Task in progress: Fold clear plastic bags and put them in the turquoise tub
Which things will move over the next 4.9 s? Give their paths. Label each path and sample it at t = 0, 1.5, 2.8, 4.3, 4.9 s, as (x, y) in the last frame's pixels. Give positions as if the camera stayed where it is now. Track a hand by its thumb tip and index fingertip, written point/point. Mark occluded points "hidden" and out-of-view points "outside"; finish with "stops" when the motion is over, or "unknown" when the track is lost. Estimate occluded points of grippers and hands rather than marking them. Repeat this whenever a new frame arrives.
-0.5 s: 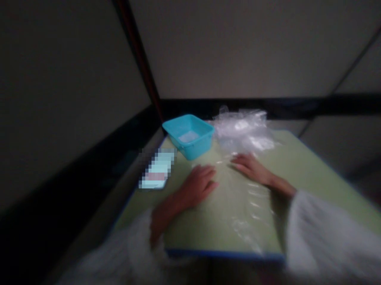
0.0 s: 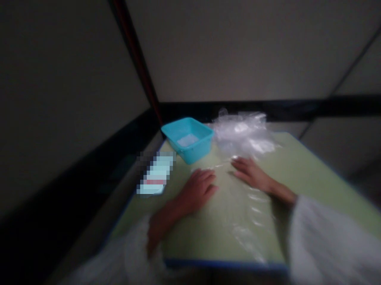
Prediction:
left hand: (216, 187)/(218, 182) (215, 186)/(217, 182) (207, 180)/(212, 168) (222, 197)/(224, 178) (222, 204)/(224, 178)
right hand: (234, 175)/(229, 167) (234, 177)/(230, 164) (242, 181)/(231, 174) (241, 193)/(230, 181) (238, 214)/(224, 181)

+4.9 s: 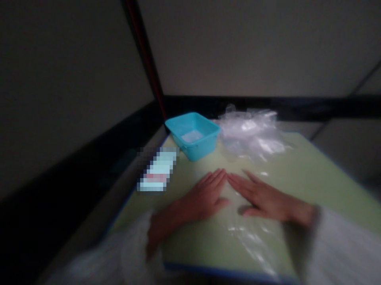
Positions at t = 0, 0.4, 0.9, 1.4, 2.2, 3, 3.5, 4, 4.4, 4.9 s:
clear plastic bag: (245, 219) (246, 220) (245, 219) (246, 218) (246, 212) stops
left hand: (225, 204)/(229, 177) (221, 199)/(222, 174) (221, 200)/(221, 174) (221, 194)/(220, 168) (222, 188)/(223, 173) (222, 189)/(224, 177) (221, 188)/(222, 170) (225, 198)/(228, 177) stops
right hand: (243, 217)/(229, 182) (246, 219)/(230, 186) (251, 218)/(234, 196) (255, 213)/(238, 182) (246, 202)/(234, 180) (256, 207)/(247, 200) (256, 204)/(243, 192) (250, 216)/(234, 186) (253, 211)/(238, 188) (258, 208)/(250, 202)

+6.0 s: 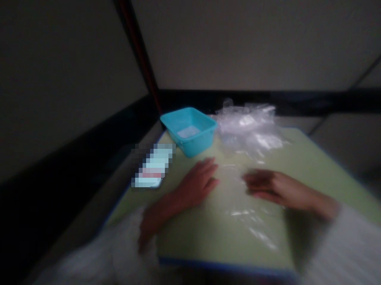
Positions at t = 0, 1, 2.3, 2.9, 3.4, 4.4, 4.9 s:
clear plastic bag: (241, 204) (240, 201) (241, 202) (242, 201) (242, 191) (242, 188) (241, 187)
left hand: (216, 182)/(219, 169) (235, 214)/(242, 216) (241, 220)/(235, 225) (241, 220)/(235, 223) (234, 210)/(240, 208) (245, 251)/(255, 216) (245, 249)/(252, 212)
right hand: (254, 199)/(247, 198) (280, 240)/(281, 252) (252, 198)/(254, 199) (283, 258)/(276, 246) (274, 221)/(269, 228) (249, 178)/(248, 163) (248, 180)/(248, 175)

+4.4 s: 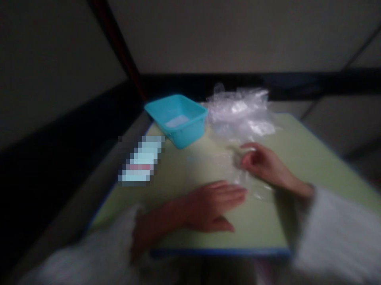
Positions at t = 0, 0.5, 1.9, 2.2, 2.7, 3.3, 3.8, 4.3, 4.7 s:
clear plastic bag: (235, 176) (234, 175) (234, 176) (235, 177) (235, 179) (225, 186) (227, 197) (229, 200) (226, 205)
left hand: (238, 235)/(248, 201) (238, 234)/(245, 198) (242, 261)/(250, 203) (236, 226)/(241, 191) (229, 214)/(233, 195) (236, 236)/(240, 211) outside/(256, 236) (241, 274)/(247, 230) (211, 170)/(218, 161)
right hand: (241, 166)/(241, 151) (240, 168)/(241, 163) (239, 168)/(238, 165) (246, 158)/(245, 159) (247, 159)/(242, 161) (239, 171)/(229, 163) (232, 190)/(218, 174) (237, 178)/(227, 172) (250, 161)/(236, 156)

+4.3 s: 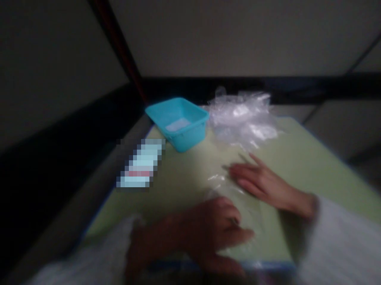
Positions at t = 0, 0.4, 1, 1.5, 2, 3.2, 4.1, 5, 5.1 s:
clear plastic bag: (231, 207) (227, 213) (221, 209) (222, 205) (223, 204) (226, 211) (223, 205) stops
left hand: outside/(249, 240) (212, 175)/(219, 165) (199, 165)/(203, 154) (202, 167)/(202, 152) (208, 173)/(209, 155) (224, 204)/(227, 172) (218, 206)/(225, 176) (208, 193)/(218, 173) (209, 195)/(219, 174)
right hand: (239, 184)/(228, 177) (252, 166)/(238, 161) (254, 164)/(241, 159) (248, 168)/(237, 159) (239, 188)/(231, 161) (242, 215)/(228, 174) (249, 257)/(251, 253) outside/(202, 238) outside/(198, 230)

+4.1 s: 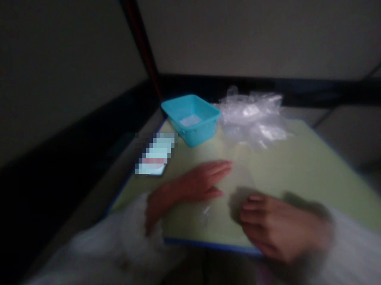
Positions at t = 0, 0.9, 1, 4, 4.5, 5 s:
clear plastic bag: (229, 198) (230, 195) (230, 196) (226, 196) (227, 196) (231, 179)
left hand: (224, 198)/(232, 171) (215, 186)/(225, 168) (216, 188)/(226, 169) (209, 175)/(215, 177) (207, 178)/(214, 177) (211, 186)/(220, 180)
right hand: (251, 245)/(253, 242) (231, 279)/(209, 223) (230, 275)/(206, 217) (249, 234)/(255, 242) (254, 237)/(260, 243) (260, 190)/(263, 191)

